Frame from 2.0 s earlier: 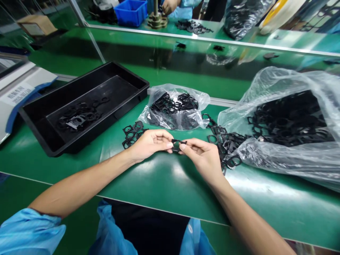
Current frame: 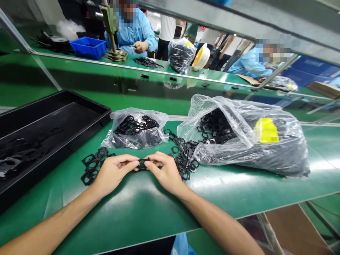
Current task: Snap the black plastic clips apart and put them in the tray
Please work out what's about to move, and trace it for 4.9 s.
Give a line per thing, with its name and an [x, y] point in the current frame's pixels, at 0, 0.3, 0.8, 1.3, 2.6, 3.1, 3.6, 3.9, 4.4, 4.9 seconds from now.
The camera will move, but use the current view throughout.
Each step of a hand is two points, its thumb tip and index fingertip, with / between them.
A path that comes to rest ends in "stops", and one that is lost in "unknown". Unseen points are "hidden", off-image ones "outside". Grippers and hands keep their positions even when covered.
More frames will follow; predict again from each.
left hand: [141, 162]/[140, 161] [142, 166]/[140, 162] [142, 166]/[142, 162] [140, 165]/[139, 160] [142, 167]/[138, 163] [138, 158]/[137, 156] [137, 158]/[138, 154] [138, 159]/[138, 155] [139, 164]/[139, 159] [140, 166]/[139, 158]
right hand: [145, 160]/[142, 161] [146, 160]/[144, 158] [142, 164]/[142, 159] [142, 166]/[143, 169] [139, 165]/[143, 168] [139, 159]/[142, 161] [139, 159]/[142, 166] [140, 158]/[141, 166] [138, 161]/[141, 168] [140, 163]/[142, 163]

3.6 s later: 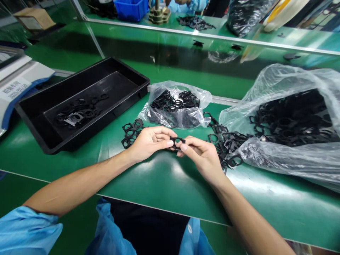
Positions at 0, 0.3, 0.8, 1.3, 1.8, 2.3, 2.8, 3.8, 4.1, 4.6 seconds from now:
black plastic clip: [177, 143] [177, 143] [177, 146] [178, 148] [177, 153] [177, 151] [178, 146] [176, 144] [176, 141] [172, 144]
left hand: [177, 141]/[175, 137] [176, 143]/[175, 138] [176, 148]/[176, 142] [178, 150]/[177, 142] [178, 151]/[173, 150] [178, 150]/[174, 149] [177, 146]/[174, 143] [176, 142]/[175, 140] [174, 139]/[173, 136] [175, 144]/[170, 139]
right hand: [180, 144]/[180, 151] [180, 142]/[178, 150] [176, 145]/[176, 152] [180, 148]/[180, 148] [177, 153]/[179, 152] [177, 152]/[179, 151] [178, 146]/[181, 145] [178, 145]/[182, 143] [180, 143]/[180, 140] [176, 153]/[177, 142]

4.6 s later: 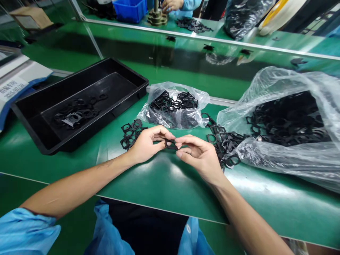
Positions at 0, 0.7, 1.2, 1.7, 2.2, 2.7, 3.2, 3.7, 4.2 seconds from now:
black plastic clip: [171, 144] [174, 142] [174, 148] [173, 149] [175, 149] [174, 148] [173, 146] [158, 137] [92, 97]
left hand: [173, 144]/[169, 140] [170, 141]/[169, 140] [173, 147]/[172, 144] [172, 146]/[172, 144] [176, 148]/[176, 145] [175, 148]/[175, 144] [175, 146]/[177, 143] [156, 134]/[159, 129] [93, 104]/[98, 102]
right hand: [175, 153]/[176, 142] [179, 145]/[176, 143] [179, 150]/[177, 147] [176, 152]/[175, 148] [181, 151]/[180, 149] [180, 152]/[180, 150] [180, 154]/[179, 148] [182, 142]/[179, 141] [188, 137]/[181, 135]

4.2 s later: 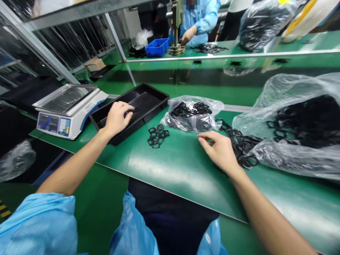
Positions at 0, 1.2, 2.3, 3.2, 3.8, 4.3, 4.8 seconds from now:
black plastic clip: [131, 110] [124, 115] stops
black plastic clip: hidden [204, 147] [190, 141] [190, 141] [190, 138] stops
left hand: [134, 114]/[136, 113] [182, 125]/[184, 125] [188, 140]/[187, 141] [189, 139]/[186, 141] [187, 135]/[186, 136] [187, 138]/[189, 131] [189, 144]/[191, 134]
right hand: [202, 137]/[196, 136] [208, 150]/[207, 152] [193, 140]/[194, 139] [191, 143]/[192, 142] [192, 140]/[193, 140] [194, 138]/[198, 136] [193, 136]/[199, 138]

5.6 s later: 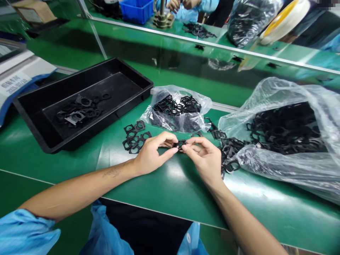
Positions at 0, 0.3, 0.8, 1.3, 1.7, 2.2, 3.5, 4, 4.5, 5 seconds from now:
black plastic clip: [180, 145] [180, 144] [179, 144] [181, 145] [180, 148] [183, 148] [179, 146] [180, 147] [180, 152] [180, 157]
left hand: [177, 149]/[177, 143] [177, 148]/[176, 143] [176, 146]/[175, 141] [176, 144]/[175, 145] [174, 143]/[178, 141] [175, 146]/[180, 147] [177, 145]/[175, 142] [178, 146]/[175, 143] [178, 153]/[176, 151] [180, 154]/[178, 151]
right hand: [181, 145]/[187, 143] [181, 145]/[185, 141] [182, 145]/[185, 146] [182, 147]/[184, 145] [184, 145]/[188, 146] [185, 143]/[185, 148] [183, 147]/[185, 145] [186, 144]/[186, 147] [184, 148]/[185, 150] [181, 153]/[181, 153]

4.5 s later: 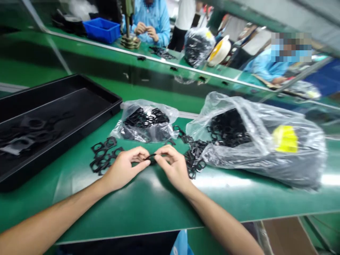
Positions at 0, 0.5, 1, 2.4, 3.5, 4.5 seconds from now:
black plastic clip: [152, 159] [152, 164] [149, 157] [152, 155] [151, 154] [149, 152]
left hand: [151, 160]/[149, 159] [152, 161]/[151, 158] [151, 154]/[143, 151] [150, 156]/[148, 152] [152, 153]/[145, 152] [150, 152]/[144, 150]
right hand: [155, 154]/[156, 156] [152, 160]/[153, 160] [148, 162]/[149, 158] [152, 153]/[155, 157] [151, 154]/[156, 154] [148, 157]/[149, 155]

